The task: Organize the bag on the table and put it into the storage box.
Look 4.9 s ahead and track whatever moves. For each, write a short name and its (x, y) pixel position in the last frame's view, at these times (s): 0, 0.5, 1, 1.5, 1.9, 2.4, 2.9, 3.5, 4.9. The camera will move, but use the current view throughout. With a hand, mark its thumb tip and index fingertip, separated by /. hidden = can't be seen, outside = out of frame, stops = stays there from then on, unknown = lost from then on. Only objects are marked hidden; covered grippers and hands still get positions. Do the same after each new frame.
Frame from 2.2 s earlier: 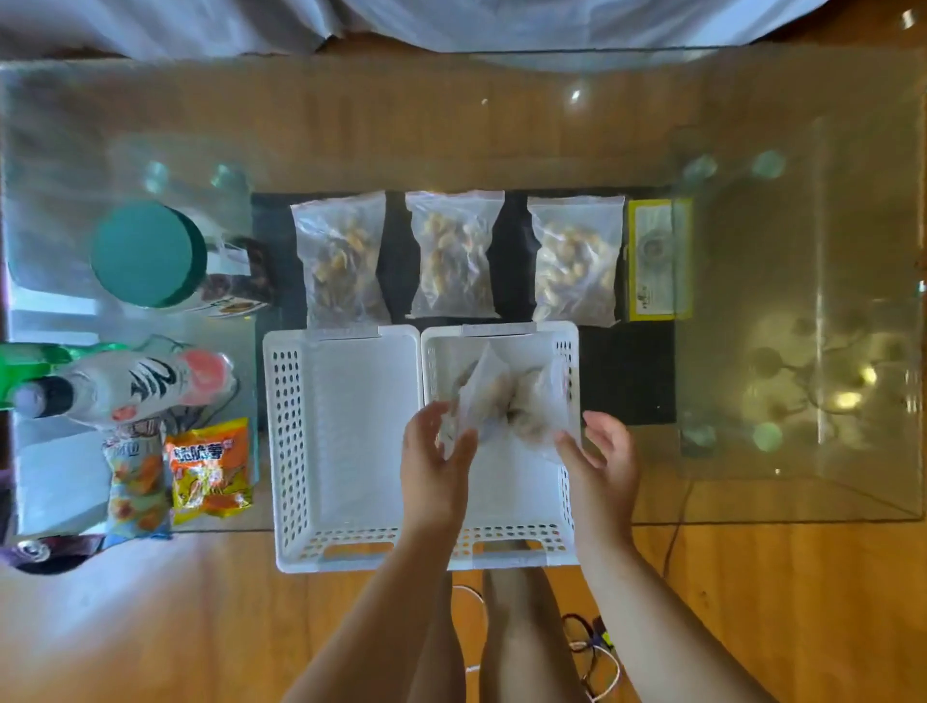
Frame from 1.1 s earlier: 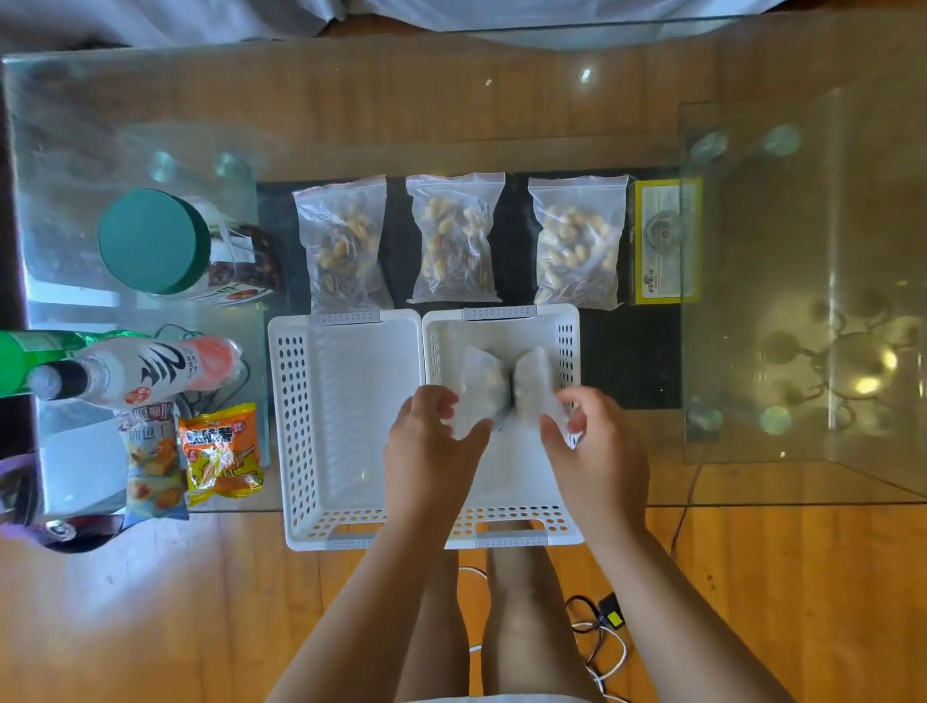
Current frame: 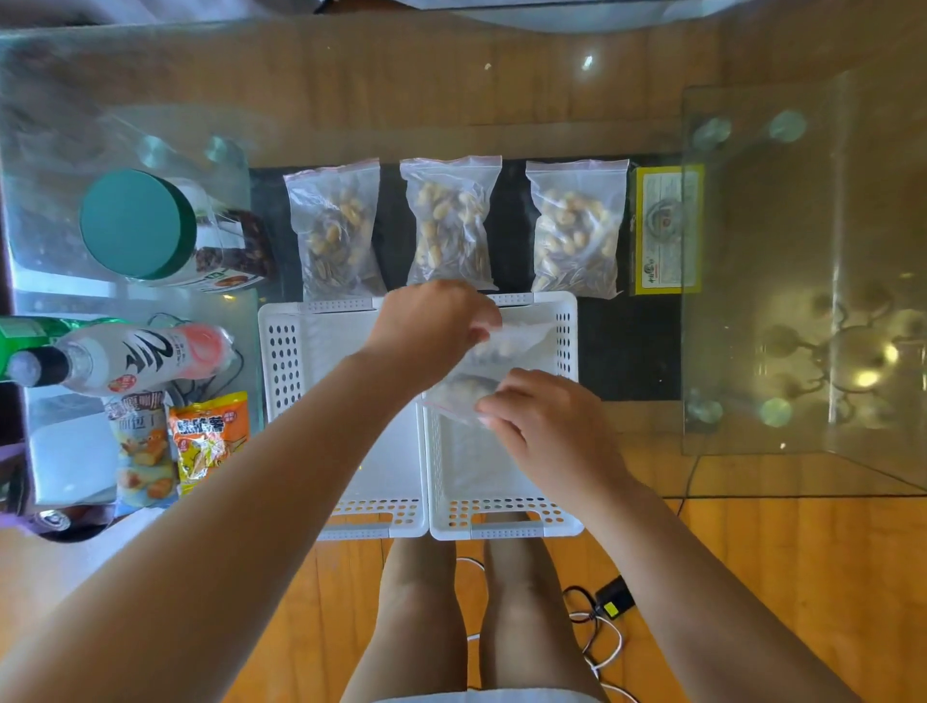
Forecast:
clear zip bag of nuts: (507, 342) (494, 332) (483, 325) stops
clear zip bag of nuts: (450, 222) (450, 222) (450, 222) (450, 222) (453, 225) (455, 178) (486, 205) (478, 214) (461, 517)
clear zip bag of nuts: (577, 229) (577, 229) (577, 229) (577, 229) (573, 231) (637, 227) (639, 218) (610, 240) (625, 475)
left hand: (487, 323)/(501, 309) (452, 312)/(454, 302) (433, 230)/(440, 244) (425, 149)/(456, 121) (436, 153)/(441, 156) (429, 149)/(425, 166) (475, 182)/(465, 177) (453, 193)/(435, 231) (417, 525)/(447, 481)
right hand: (498, 422)/(494, 428) (490, 402)/(488, 409) (535, 293)/(522, 289) (570, 175)/(568, 132) (581, 167)/(572, 169) (690, 203)/(676, 202) (665, 197)/(661, 187) (634, 242)/(624, 254) (684, 491)/(674, 477)

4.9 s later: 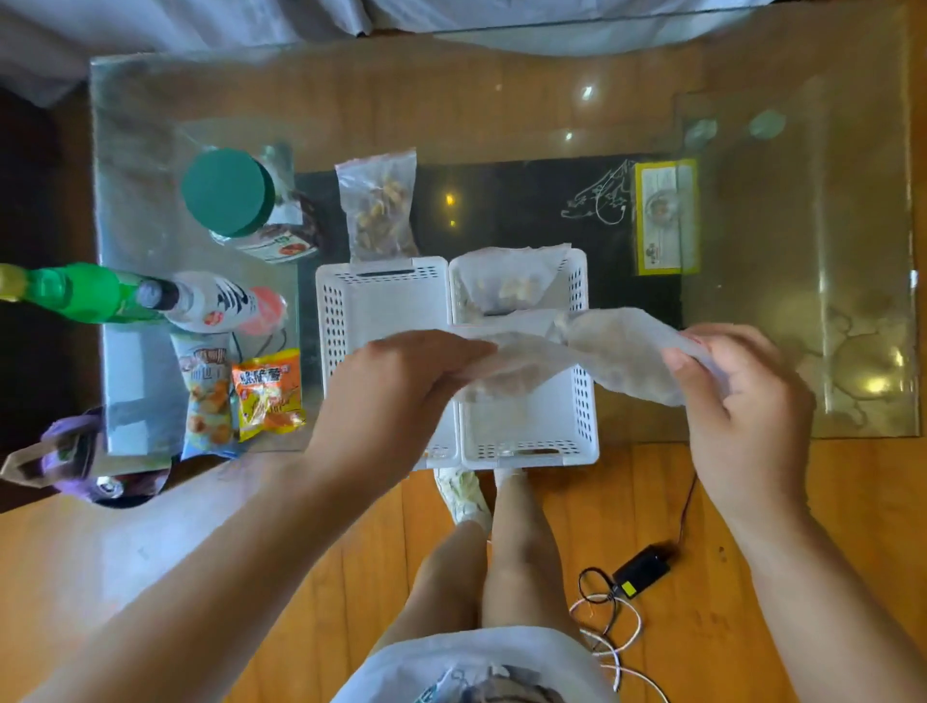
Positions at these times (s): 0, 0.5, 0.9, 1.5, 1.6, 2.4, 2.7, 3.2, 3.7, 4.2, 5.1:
clear zip bag of nuts: (507, 365) (548, 436) (521, 432) (501, 410) (494, 409) (521, 408) stops
clear zip bag of nuts: (632, 354) (552, 390) (491, 385) (500, 368) (496, 355) (496, 355) (496, 355) (496, 355) (496, 355) (496, 355) (473, 348)
clear zip bag of nuts: (378, 207) (378, 207) (378, 207) (378, 207) (378, 207) (378, 207) (378, 207) (391, 219) (378, 195) (626, 134) (688, 345)
left hand: (476, 359)/(495, 340) (516, 440)/(532, 435) (502, 436)/(509, 434) (483, 377)/(478, 383) (472, 370)/(470, 376) (340, 344)/(312, 312) (324, 321)/(328, 303) (330, 325)/(333, 337) (337, 314)/(322, 279) (458, 303)/(476, 258) (556, 389)/(572, 357)
right hand: (678, 351)/(671, 348) (579, 399)/(569, 389) (501, 385)/(497, 386) (522, 380)/(515, 344) (506, 414)/(498, 357) (467, 303)/(481, 255) (399, 214)/(406, 192) (387, 157)/(381, 140) (381, 167)/(377, 181) (672, 120)/(663, 111) (711, 335)/(703, 332)

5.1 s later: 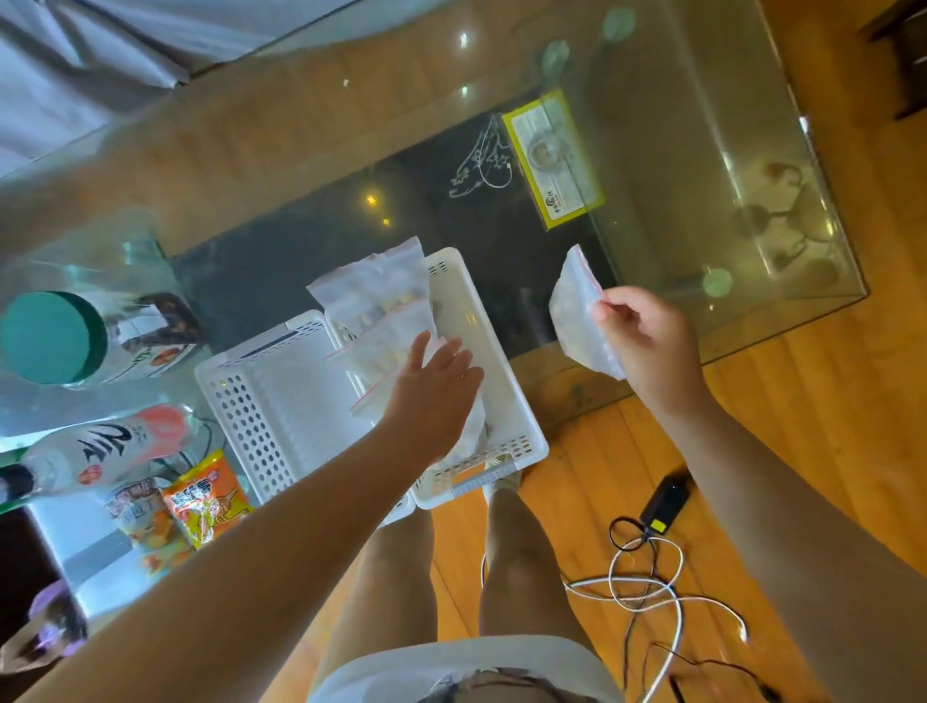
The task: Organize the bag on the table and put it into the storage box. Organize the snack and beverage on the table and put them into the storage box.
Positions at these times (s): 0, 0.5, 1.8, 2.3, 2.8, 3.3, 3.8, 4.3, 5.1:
clear zip bag of nuts: (377, 394) (371, 400) (373, 409) (422, 393) stops
clear zip bag of nuts: (584, 315) (570, 330) (500, 351) (489, 359) stops
light blue snack packet: (148, 523) (148, 523) (148, 523) (148, 523) (148, 523) (148, 523) (170, 503) (163, 550) (267, 434)
orange snack packet: (207, 499) (207, 499) (207, 499) (207, 499) (207, 499) (207, 499) (209, 501) (170, 537) (308, 442)
left hand: (475, 403)/(482, 362) (485, 396)/(468, 362) (477, 397)/(471, 362) (414, 444)/(360, 383) (342, 433)/(327, 382) (135, 559)/(133, 530) (166, 538)/(165, 531) (179, 567)/(179, 571) (284, 465)/(266, 459)
right hand: (596, 302)/(592, 296) (576, 317)/(598, 342) (512, 331)/(525, 341) (478, 391)/(464, 332) (469, 373)/(462, 331) (171, 521)/(151, 505) (208, 511)/(246, 462) (183, 540)/(196, 505) (318, 447)/(348, 416)

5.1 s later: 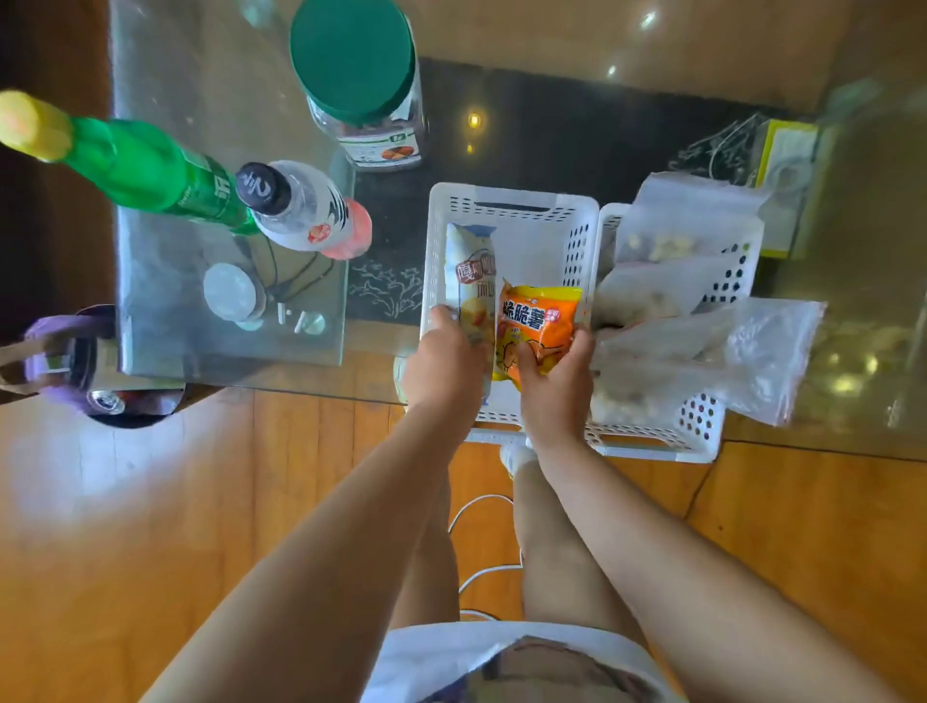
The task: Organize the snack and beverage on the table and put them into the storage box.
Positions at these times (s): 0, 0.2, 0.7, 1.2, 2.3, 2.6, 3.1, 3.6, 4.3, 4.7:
light blue snack packet: (471, 297) (473, 290) (467, 284) (463, 286) (426, 354) stops
orange snack packet: (536, 330) (527, 318) (525, 327) (522, 331) (456, 329) stops
clear jar with green lid: (361, 78) (361, 78) (361, 78) (361, 78) (361, 78) (355, 77) (396, 271) (294, 342) (315, 343) (335, 341)
white and pink bottle with black cap: (304, 207) (304, 207) (304, 207) (304, 207) (304, 207) (299, 212) (300, 204) (338, 209) (363, 219) (378, 240)
left hand: (474, 338)/(451, 321) (476, 339)/(453, 321) (463, 362)/(462, 299) (454, 375)/(469, 309) (299, 202)/(283, 139) (288, 202)/(280, 168) (289, 189)/(284, 166) (335, 190)/(327, 172) (302, 316)/(295, 271) (320, 343)/(316, 285)
right hand: (524, 339)/(561, 326) (511, 324)/(543, 310) (518, 338)/(557, 301) (485, 374)/(516, 309) (339, 143)/outside (344, 130)/outside (355, 339)/(454, 178) (280, 393)/(294, 286) (314, 234)/(345, 172) (353, 252)/(360, 196)

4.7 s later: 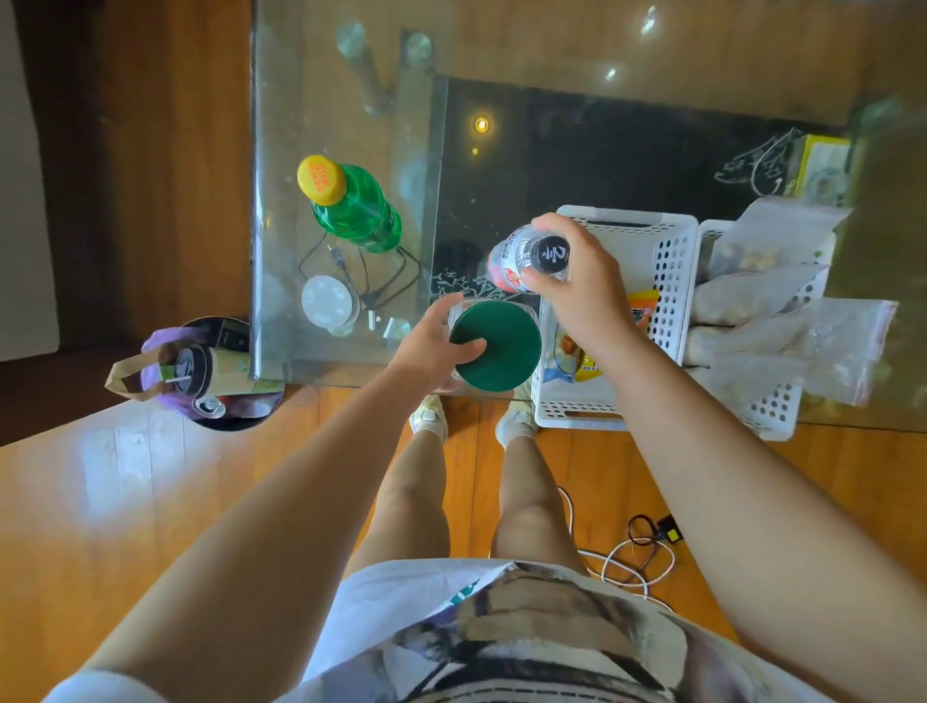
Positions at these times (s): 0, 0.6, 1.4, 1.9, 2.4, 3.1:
green bottle with yellow cap: (350, 204) (350, 202) (474, 254) (476, 261) stops
left hand: (478, 346)/(463, 297) (378, 218)/(326, 166) (500, 286)/(480, 229) (504, 293)/(479, 233) (493, 361)/(478, 318) (489, 351)/(452, 309)
right hand: (526, 271)/(532, 224) (529, 274)/(535, 221) (519, 288)/(528, 233) stops

